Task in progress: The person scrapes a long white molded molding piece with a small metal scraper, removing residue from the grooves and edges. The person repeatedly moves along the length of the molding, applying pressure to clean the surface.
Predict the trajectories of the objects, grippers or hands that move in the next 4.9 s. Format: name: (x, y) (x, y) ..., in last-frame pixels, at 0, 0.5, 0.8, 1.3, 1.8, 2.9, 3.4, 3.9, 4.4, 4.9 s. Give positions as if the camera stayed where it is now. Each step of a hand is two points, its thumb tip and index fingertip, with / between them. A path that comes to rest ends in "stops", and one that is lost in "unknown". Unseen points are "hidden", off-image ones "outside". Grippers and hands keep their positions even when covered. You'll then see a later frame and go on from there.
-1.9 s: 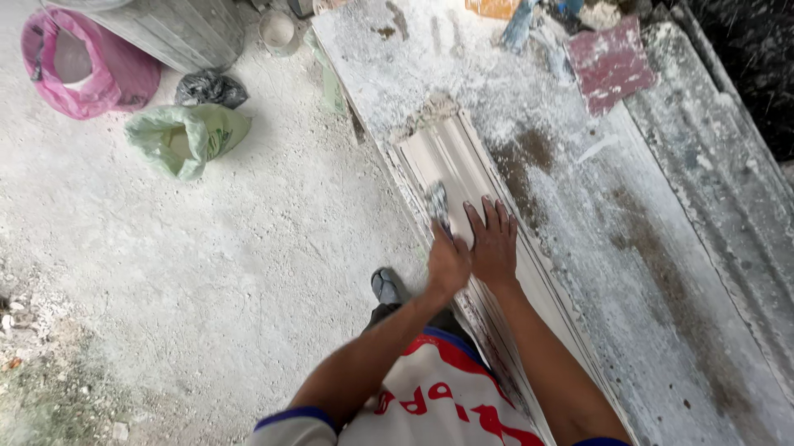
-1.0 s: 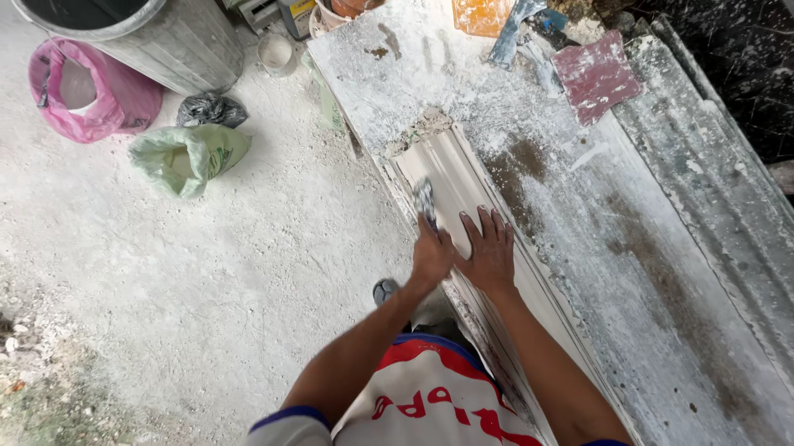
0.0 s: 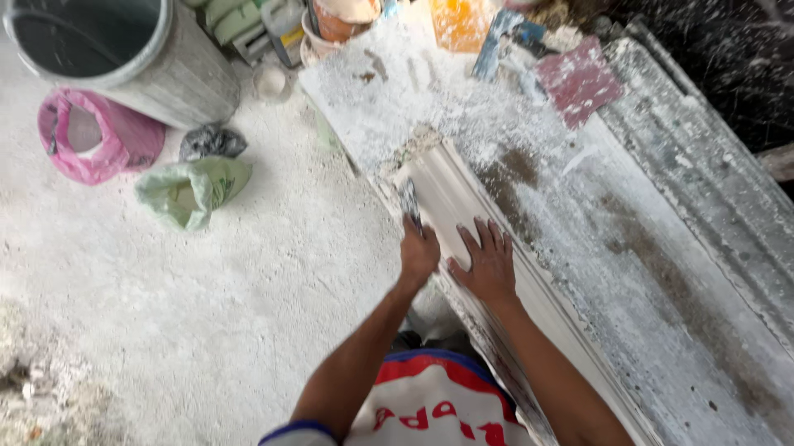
small metal scraper: (411, 207) (402, 191) (406, 202) (396, 187) (375, 213) (372, 219) (426, 197) (417, 211) (432, 235) (443, 247)
left hand: (426, 228)/(404, 216) (421, 223)/(405, 213) (421, 222)/(405, 210) (417, 219)/(404, 211) (387, 233)/(371, 222) (347, 229)/(354, 214) (397, 188)/(416, 184) (384, 191)/(397, 200) (400, 219)/(412, 225) (412, 234)/(422, 238)
right hand: (450, 263)/(461, 228) (449, 261)/(461, 227) (449, 262)/(461, 228) (447, 265)/(459, 231) (443, 261)/(454, 226) (435, 280)/(455, 258) (488, 357)/(521, 368) (493, 353)/(524, 375) (490, 355)/(515, 372) (486, 361)/(511, 374)

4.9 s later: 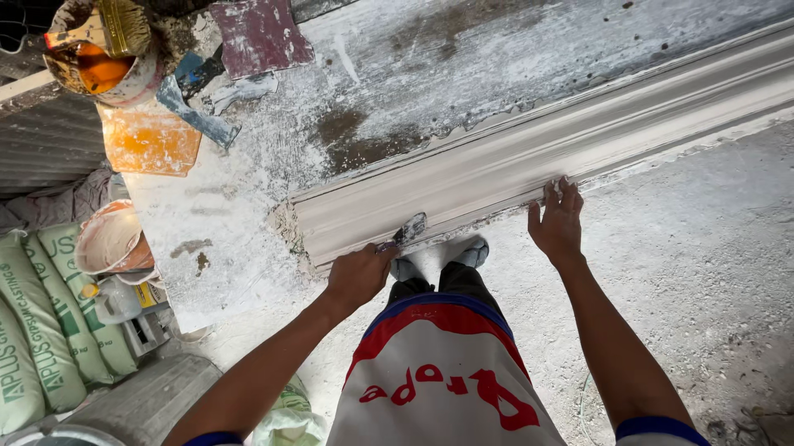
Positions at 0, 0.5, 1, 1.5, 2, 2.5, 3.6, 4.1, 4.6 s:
small metal scraper: (406, 233) (440, 225) (455, 222) (489, 212) (525, 199) (565, 173) (588, 170) (634, 161) (670, 148)
left hand: (385, 265)/(391, 253) (411, 262)/(420, 247) (426, 258)/(436, 244) (466, 245)/(474, 233) (511, 229)/(516, 219) (546, 205)/(548, 192) (570, 206)/(580, 190) (612, 200)/(614, 188) (650, 182)/(656, 173)
right hand: (533, 207)/(552, 184) (539, 210)/(551, 183) (538, 214)/(546, 186) (543, 218)/(549, 189) (547, 219)/(553, 191) (676, 138)/(713, 99) (657, 160)/(716, 124) (657, 164)/(711, 126) (662, 165)/(710, 127)

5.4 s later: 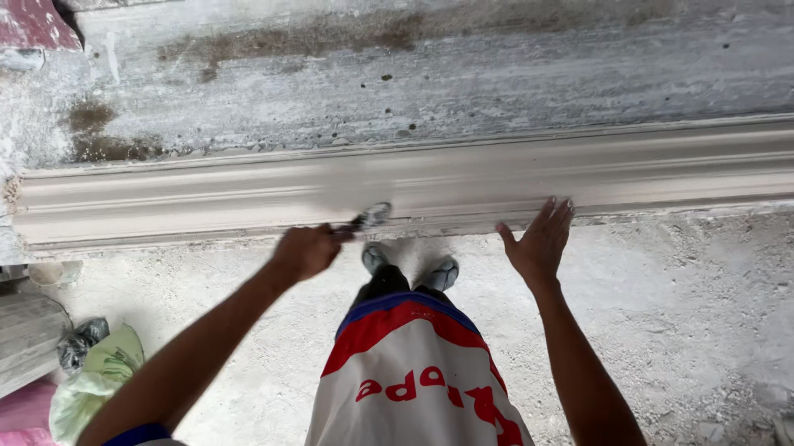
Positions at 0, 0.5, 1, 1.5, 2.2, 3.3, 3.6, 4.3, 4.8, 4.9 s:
small metal scraper: (363, 221) (403, 225) (425, 231) (449, 231) (492, 219) (494, 220) (517, 218) (595, 220) (624, 210) (594, 211)
left hand: (345, 247)/(357, 235) (366, 251)/(380, 239) (394, 255)/(414, 243) (432, 253)/(442, 246) (458, 239)/(473, 229) (483, 239)/(492, 230) (500, 239)/(511, 230) (556, 242)/(563, 235) (601, 233)/(603, 227) (583, 232)/(591, 220)
right hand: (498, 225)/(557, 197) (490, 236)/(547, 208) (489, 245)/(546, 220) (496, 247)/(547, 222) (594, 233)/(638, 214) (619, 226)/(671, 210) (618, 231)/(671, 218) (624, 233)/(678, 222) (660, 240)/(696, 216) (703, 236)/(740, 212)

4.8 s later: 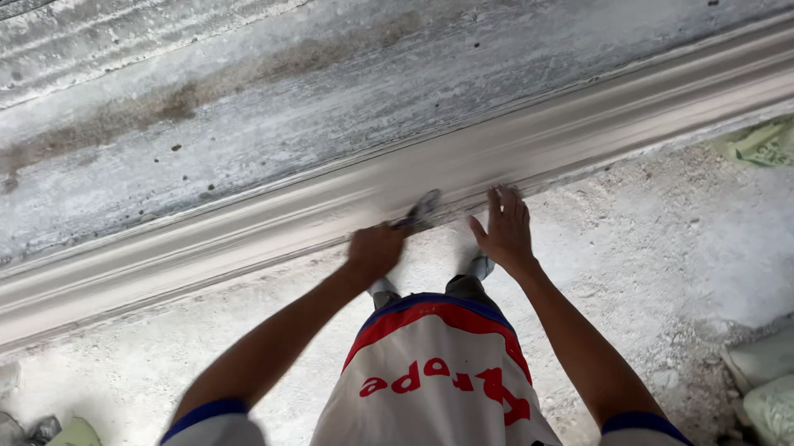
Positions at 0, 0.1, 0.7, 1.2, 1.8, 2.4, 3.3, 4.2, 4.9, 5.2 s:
small metal scraper: (418, 212) (394, 220) (415, 210) (442, 213) (478, 203) (447, 224) (481, 192) (520, 165) (526, 166) (570, 155)
left hand: (401, 240)/(408, 231) (386, 243)/(397, 228) (395, 244)/(403, 230) (427, 241)/(434, 228) (449, 243)/(455, 229) (444, 247)/(449, 233) (478, 217)/(483, 205) (506, 194)/(510, 184) (525, 189)/(531, 178) (559, 195)/(567, 175)
right hand: (473, 224)/(496, 194) (506, 211)/(529, 179) (541, 180)/(586, 146) (545, 187)/(587, 151) (539, 192)/(582, 156) (535, 192)/(577, 154) (540, 187)/(579, 152) (647, 131)/(699, 99) (642, 133)/(692, 101) (639, 139)/(686, 106)

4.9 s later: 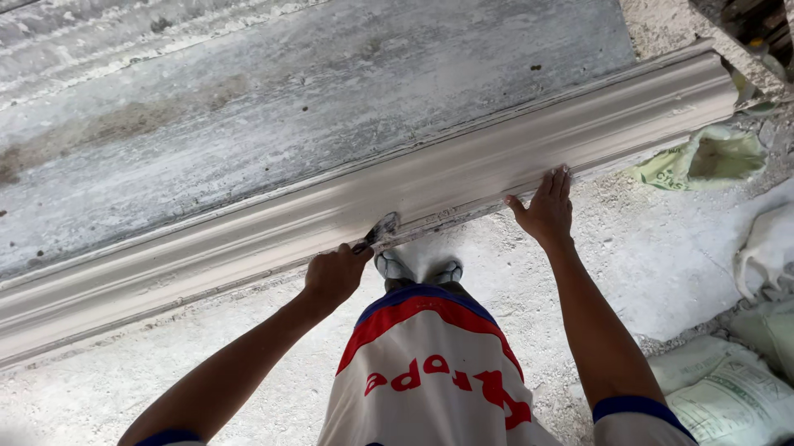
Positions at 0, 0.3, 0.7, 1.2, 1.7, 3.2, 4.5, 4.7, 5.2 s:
small metal scraper: (380, 232) (419, 224) (453, 218) (471, 208) (486, 192) (558, 194) (590, 167) (617, 158) (614, 159)
left hand: (375, 256)/(386, 243) (405, 265)/(418, 243) (446, 252)/(449, 240) (462, 237)/(464, 226) (465, 222)/(471, 211) (561, 216)/(559, 210) (582, 194)/(588, 182) (599, 189)/(604, 178) (612, 191)/(612, 183)
right hand: (507, 199)/(555, 169) (503, 204)/(548, 173) (482, 210)/(521, 176) (487, 211)/(519, 179) (570, 194)/(608, 162) (645, 171)/(657, 147) (634, 160)/(633, 146) stops

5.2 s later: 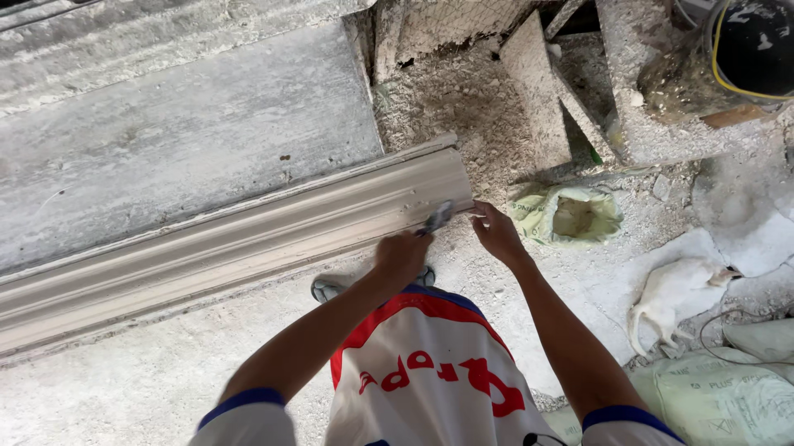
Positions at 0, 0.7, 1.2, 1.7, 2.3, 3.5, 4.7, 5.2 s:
small metal scraper: (435, 219) (460, 215) (342, 281) (242, 408) outside outside outside outside
left hand: (426, 252)/(433, 243) (449, 247)/(454, 243) (334, 314)/(320, 284) (262, 422)/(249, 417) outside outside outside outside
right hand: (473, 218)/(476, 200) (505, 229)/(505, 227) (464, 212)/(470, 210) (319, 313)/(319, 306) (182, 427)/(193, 417) outside outside outside

